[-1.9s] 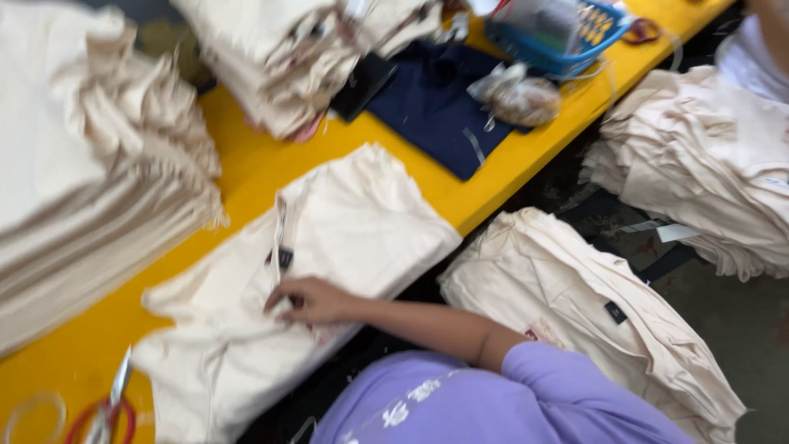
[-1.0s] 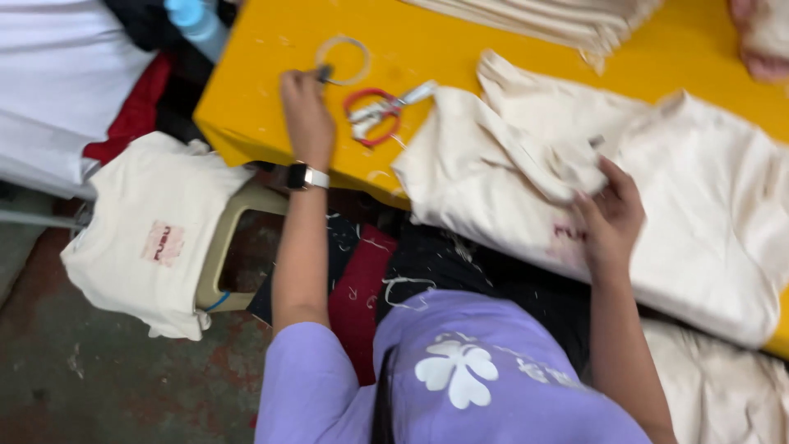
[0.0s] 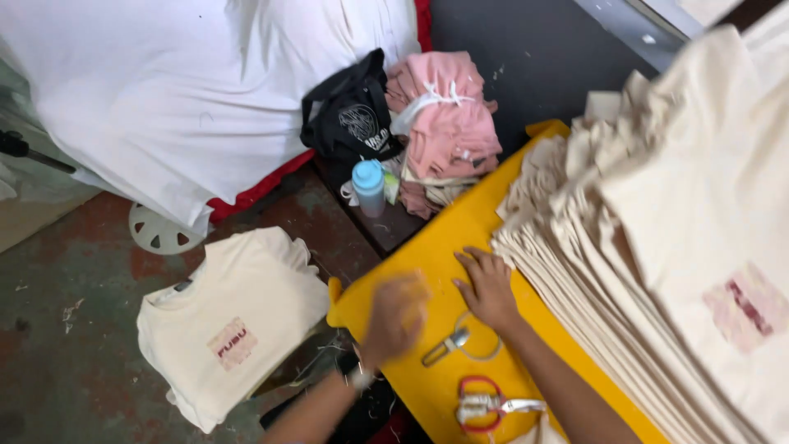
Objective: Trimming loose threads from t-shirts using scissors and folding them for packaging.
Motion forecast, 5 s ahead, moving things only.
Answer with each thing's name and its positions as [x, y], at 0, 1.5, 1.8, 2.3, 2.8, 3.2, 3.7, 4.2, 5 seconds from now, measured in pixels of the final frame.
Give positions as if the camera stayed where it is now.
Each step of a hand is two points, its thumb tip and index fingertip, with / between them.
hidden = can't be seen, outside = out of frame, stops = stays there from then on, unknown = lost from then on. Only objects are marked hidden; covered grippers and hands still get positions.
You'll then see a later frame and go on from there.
clear pouch with orange zipper: hidden [355, 111] [352, 72] [477, 241] outside outside outside outside outside
left hand: [416, 296]/[419, 274] [341, 112]/[333, 116] [332, 66]/[334, 59] [469, 222]/[465, 215] outside outside/[493, 438] outside outside outside
right hand: [457, 281]/[456, 256] [460, 283]/[460, 265] [464, 282]/[463, 264] [521, 278]/[507, 266] outside outside [491, 435]/outside outside outside

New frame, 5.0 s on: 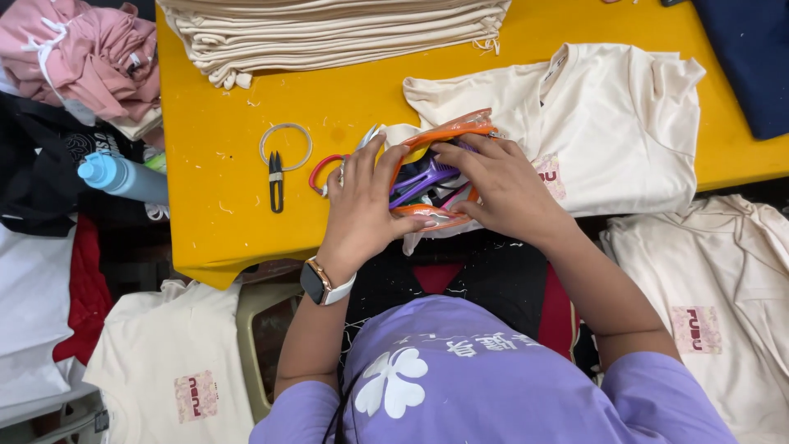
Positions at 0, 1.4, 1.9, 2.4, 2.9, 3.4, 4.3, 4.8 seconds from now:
clear pouch with orange zipper: [434, 175] [355, 91] [360, 86] [349, 76] [342, 78] [334, 96] [93, 116] outside
white charger with black cable: hidden [430, 72] outside [718, 49] [704, 72] [704, 72] hidden hidden
left hand: [429, 225]/[404, 148] [324, 85]/[339, 55] [329, 60]/[339, 37] [261, 137]/[257, 123] [390, 64]/[387, 46] [421, 30]/[416, 20] [65, 186]/outside outside
right hand: [453, 207]/[441, 160] [385, 67]/[370, 52] [507, 28]/outside [712, 48]/[757, 28] [407, 34]/[406, 31] [413, 72]/[416, 15] [278, 89]/[255, 22] [349, 129]/[343, 124]

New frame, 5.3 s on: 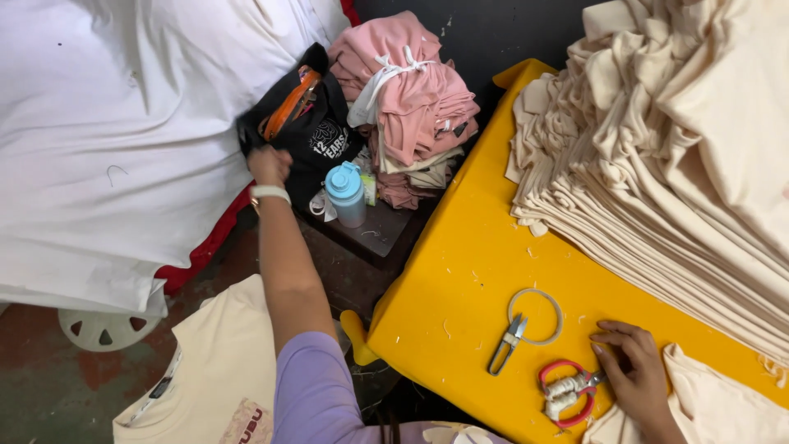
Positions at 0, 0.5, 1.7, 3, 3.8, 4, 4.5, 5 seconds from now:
left hand: [272, 145]/[273, 148] [630, 204]/[650, 186] outside outside outside outside outside outside
right hand: [598, 348]/[595, 338] outside outside outside outside outside [736, 325]/[715, 306] outside

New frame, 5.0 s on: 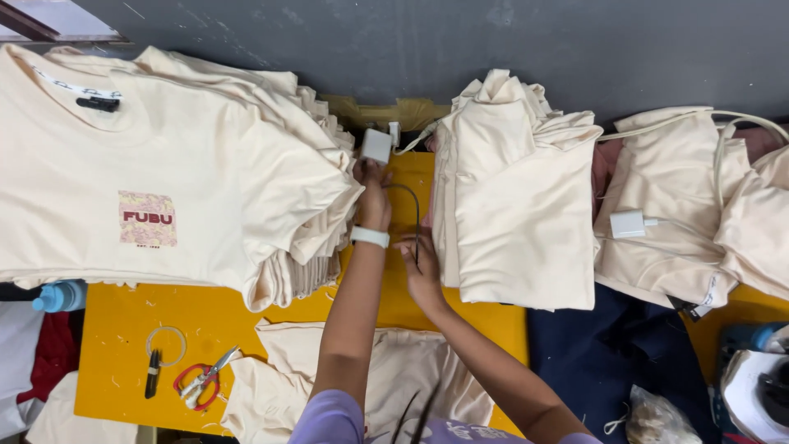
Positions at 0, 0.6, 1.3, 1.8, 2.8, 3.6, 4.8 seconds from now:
white charger with black cable: [376, 147] [374, 144] [373, 138] [379, 134] [386, 111] [431, 157] [431, 179]
black smartphone: [551, 289] [551, 289] [551, 289] [551, 289] [524, 303] [451, 287] [466, 287]
left hand: [371, 156]/[358, 155] [375, 152]/[361, 143] [383, 149]/[376, 141] [397, 186]/[388, 169] [421, 236]/[416, 235] [439, 250]/[436, 246] [420, 254]/[411, 259]
right hand: [404, 243]/[395, 243] [412, 237]/[403, 230] [409, 258]/[414, 247] [415, 259]/[419, 250] [531, 325]/[544, 293] [443, 307]/[469, 288] [454, 315]/[479, 279]

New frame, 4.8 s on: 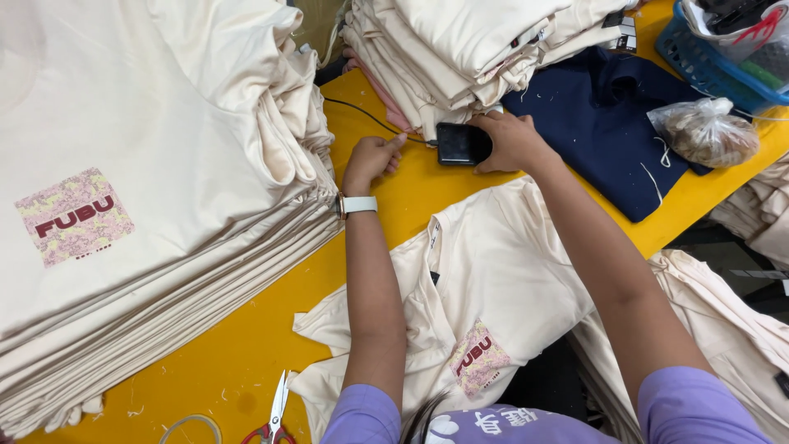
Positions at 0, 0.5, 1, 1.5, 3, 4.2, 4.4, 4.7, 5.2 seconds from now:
cream FUBU t-shirt: [456, 302] [456, 302] [447, 302] [430, 272] [445, 291] [454, 276] [454, 275] [455, 276] [438, 287]
white charger with black cable: [364, 113] [353, 102] [353, 102] hidden hidden hidden hidden hidden hidden
black smartphone: [466, 144] [409, 153] [400, 164] stops
left hand: [404, 137]/[399, 157] [412, 157]/[397, 156] outside [386, 409]/[378, 387] outside [353, 389]/[349, 379] [355, 391]/[350, 383] [358, 392]/[353, 378] [284, 395]/[267, 400]
right hand: [477, 174]/[471, 124] [406, 178]/[430, 142] [478, 202]/[480, 186] [448, 251]/[446, 238] [427, 209]/[424, 195] [456, 355]/[446, 306] [456, 353]/[447, 301] [447, 340]/[439, 280] [382, 373]/[368, 333]

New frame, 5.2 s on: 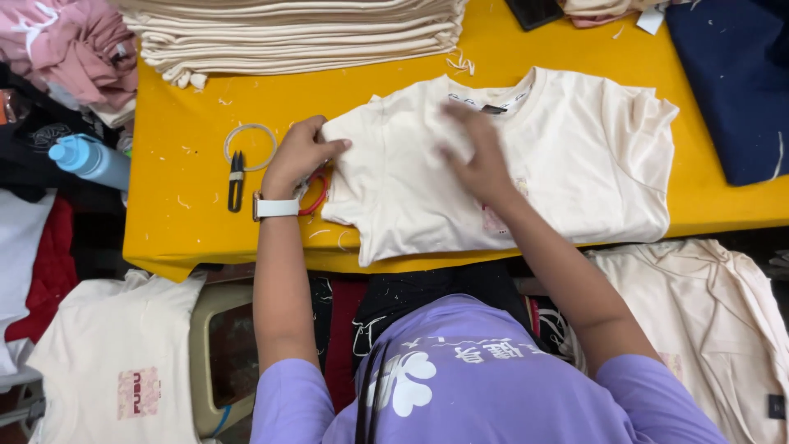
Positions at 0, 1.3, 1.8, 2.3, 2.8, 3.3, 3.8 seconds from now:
cream FUBU t-shirt: [499, 166] [527, 162] [524, 157] [532, 156] stops
left hand: [343, 143]/[328, 142] [470, 197]/[468, 179] [405, 243]/[406, 234] [406, 209]/[407, 185] [409, 213]/[406, 180] [446, 254]/[472, 248] [489, 170]/[472, 183]
right hand: [435, 154]/[443, 112] [477, 196]/[473, 195] [516, 201]/[520, 188] [539, 186]/[525, 177] [551, 191]/[532, 178] [551, 211]/[539, 191] [498, 204]/[503, 167]

